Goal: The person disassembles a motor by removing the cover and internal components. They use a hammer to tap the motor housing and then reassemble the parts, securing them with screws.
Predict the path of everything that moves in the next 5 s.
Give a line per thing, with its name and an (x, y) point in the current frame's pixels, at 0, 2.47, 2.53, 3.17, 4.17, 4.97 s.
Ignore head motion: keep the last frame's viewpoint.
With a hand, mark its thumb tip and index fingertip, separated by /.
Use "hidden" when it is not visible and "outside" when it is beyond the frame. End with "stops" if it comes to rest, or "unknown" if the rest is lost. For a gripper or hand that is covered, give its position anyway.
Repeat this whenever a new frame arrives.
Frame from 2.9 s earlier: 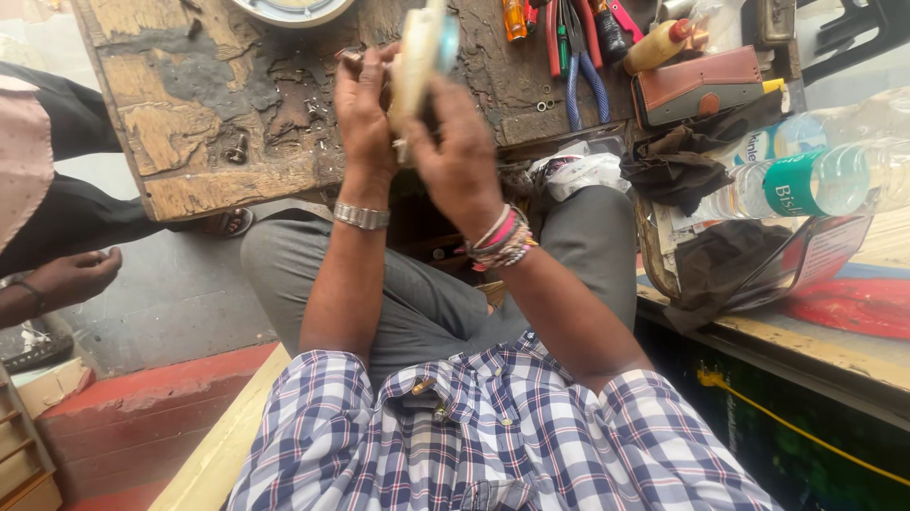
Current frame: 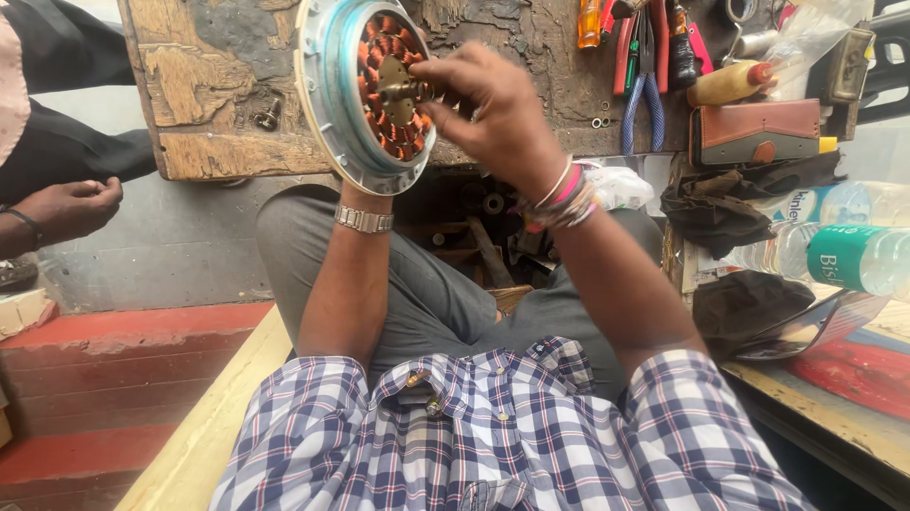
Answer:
cream motor body with copper coils and shaft: (367, 88) (363, 82) (359, 77) (360, 90) (315, 94) (398, 110)
left hand: (355, 88)/(382, 43) (328, 71)/(395, 24) (329, 73)/(394, 24) (332, 97)/(389, 45) (288, 86)/(353, 32) (374, 115)/(433, 66)

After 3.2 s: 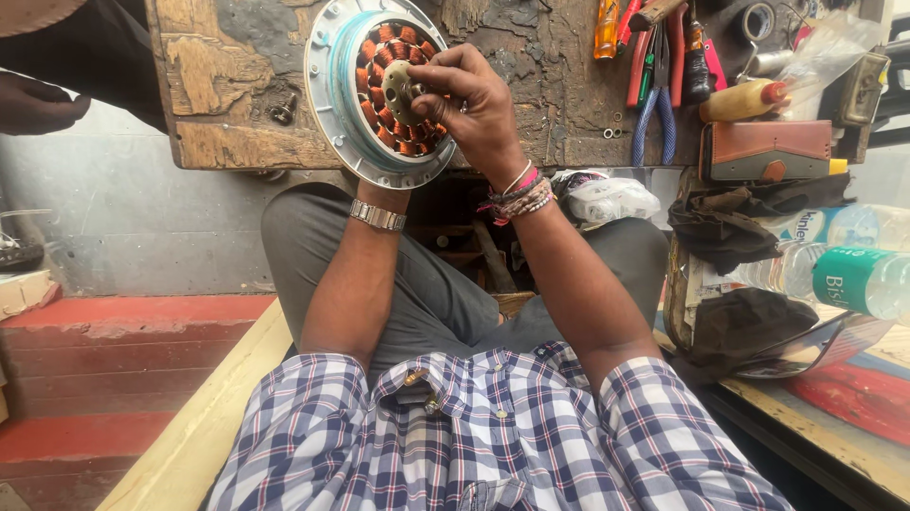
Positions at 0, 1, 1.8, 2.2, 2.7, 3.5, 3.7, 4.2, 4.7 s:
cream motor body with copper coils and shaft: (381, 88) (336, 89) (418, 109) (438, 117) (475, 122) (520, 145) (520, 146) (530, 154) (531, 158)
white domed motor cover: hidden hidden (730, 130) (659, 135) (535, 136) (567, 142) (562, 143) (579, 145) (584, 155)
left hand: (353, 93)/(412, 45) (311, 79)/(378, 30) (394, 114)/(455, 68) (421, 117)/(471, 81) (441, 110)/(490, 90) (478, 126)/(499, 91) (481, 126)/(498, 89) (501, 138)/(503, 92) (508, 147)/(505, 89)

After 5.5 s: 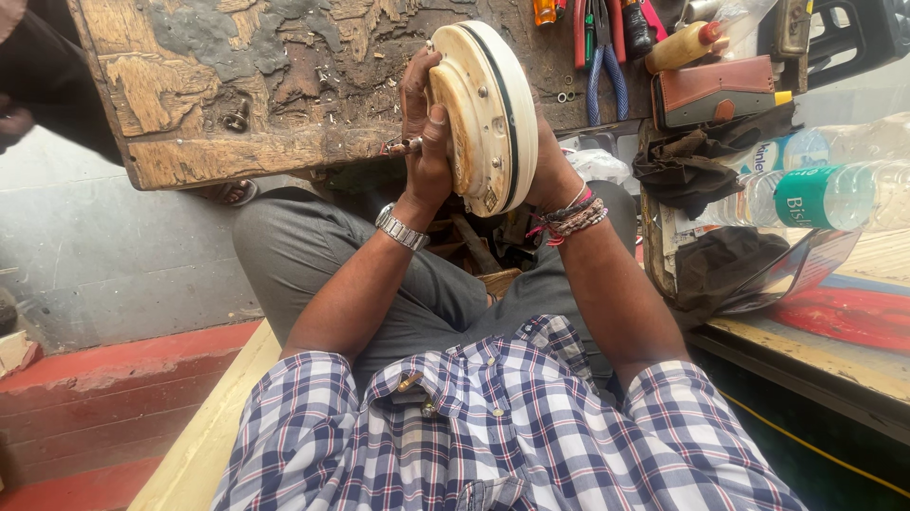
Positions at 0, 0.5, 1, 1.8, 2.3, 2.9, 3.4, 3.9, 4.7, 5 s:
cream motor body with copper coils and shaft: (468, 122) (447, 115) hidden hidden hidden hidden hidden hidden hidden hidden
white domed motor cover: (518, 112) (488, 110) (366, 95) (374, 96) (365, 90) (365, 90) (361, 95) (367, 101) (385, 108) (406, 114)
wooden-handled ball-peen hammer: hidden hidden hidden (601, 118) (596, 176) (688, 216) (684, 207) (685, 196) (516, 191) (565, 190)
left hand: (439, 113)/(437, 60) (419, 102)/(431, 61) (355, 94)/(397, 72) (351, 93)/(402, 68) (343, 88)/(400, 61) (346, 93)/(407, 66) (342, 95)/(400, 68) (335, 102)/(387, 71) (362, 106)/(421, 79) (384, 112)/(444, 87)
right hand: (508, 109)/(471, 102) (517, 73)/(459, 85) outside (615, 114)/(576, 100) (567, 191)/(585, 161) (660, 229)/(701, 212) (658, 222)/(702, 202) (657, 213)/(696, 197) (514, 229)/(521, 196) (499, 231)/(511, 191)

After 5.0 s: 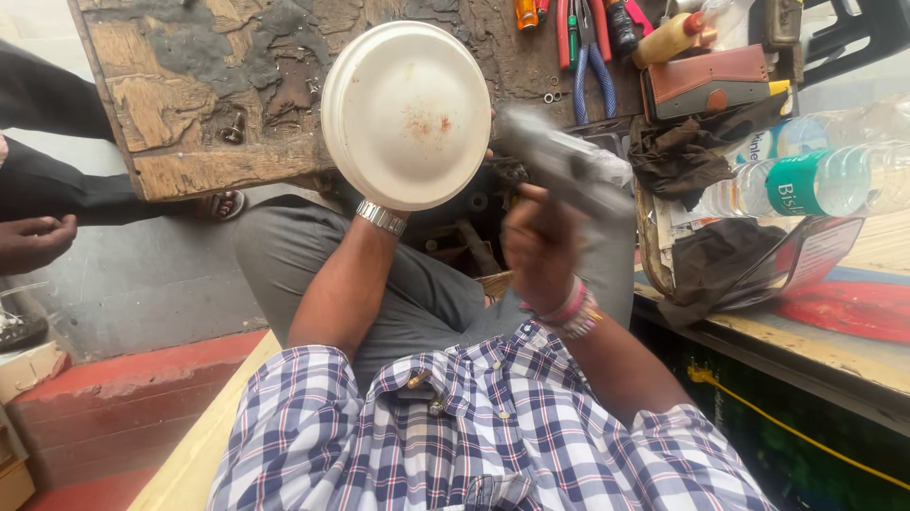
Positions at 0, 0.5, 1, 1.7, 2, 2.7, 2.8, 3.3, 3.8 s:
cream motor body with copper coils and shaft: hidden hidden hidden hidden hidden (426, 77) (442, 80) (459, 77) (451, 79)
white domed motor cover: (407, 115) (407, 112) (400, 114) (403, 106) (380, 92) (496, 62) (514, 68) hidden hidden
wooden-handled ball-peen hammer: (556, 177) (520, 183) (460, 165) (474, 155) (529, 65) (645, 24) stops
left hand: (385, 113)/(442, 87) (393, 111)/(446, 86) (391, 106)/(441, 81) (383, 104)/(425, 76) (362, 93)/(400, 64) (398, 54)/(382, 12) (425, 63)/(402, 17) (398, 45)/(386, 9) (390, 48)/(384, 12)
right hand: (496, 223)/(507, 184) (496, 215)/(494, 210) (466, 205)/(475, 175) (468, 213)/(474, 181) (542, 116)/(540, 103) (498, 112)/(503, 70) (477, 121)/(500, 69) (520, 80)/(509, 44) (513, 61)/(490, 48)

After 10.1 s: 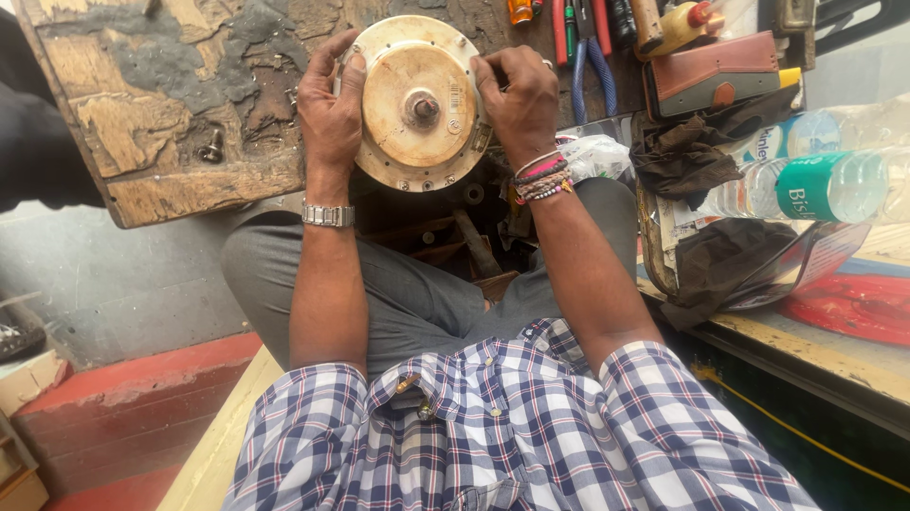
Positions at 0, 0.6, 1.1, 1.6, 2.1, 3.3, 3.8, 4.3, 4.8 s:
cream motor body with copper coils and shaft: (418, 104) (415, 103) (419, 102) (417, 103) (418, 105) (414, 104) (411, 105) (238, 91) (166, 120)
white domed motor cover: hidden hidden hidden hidden hidden hidden hidden (307, 87) (232, 112)
left hand: (360, 60)/(355, 33) (356, 60)/(351, 35) (359, 57)/(355, 31) (357, 59)/(354, 34) (357, 59)/(352, 33) (354, 61)/(350, 36) (349, 63)/(346, 36) (205, 74)/(171, 47) (148, 116)/(124, 91)
right hand: (474, 64)/(488, 69) (468, 59)/(485, 64) (472, 58)/(491, 66) (474, 58)/(490, 68) (475, 53)/(493, 62) (473, 58)/(487, 66) (476, 53)/(492, 50) (486, 78)/(488, 64) (324, 130)/(319, 113)

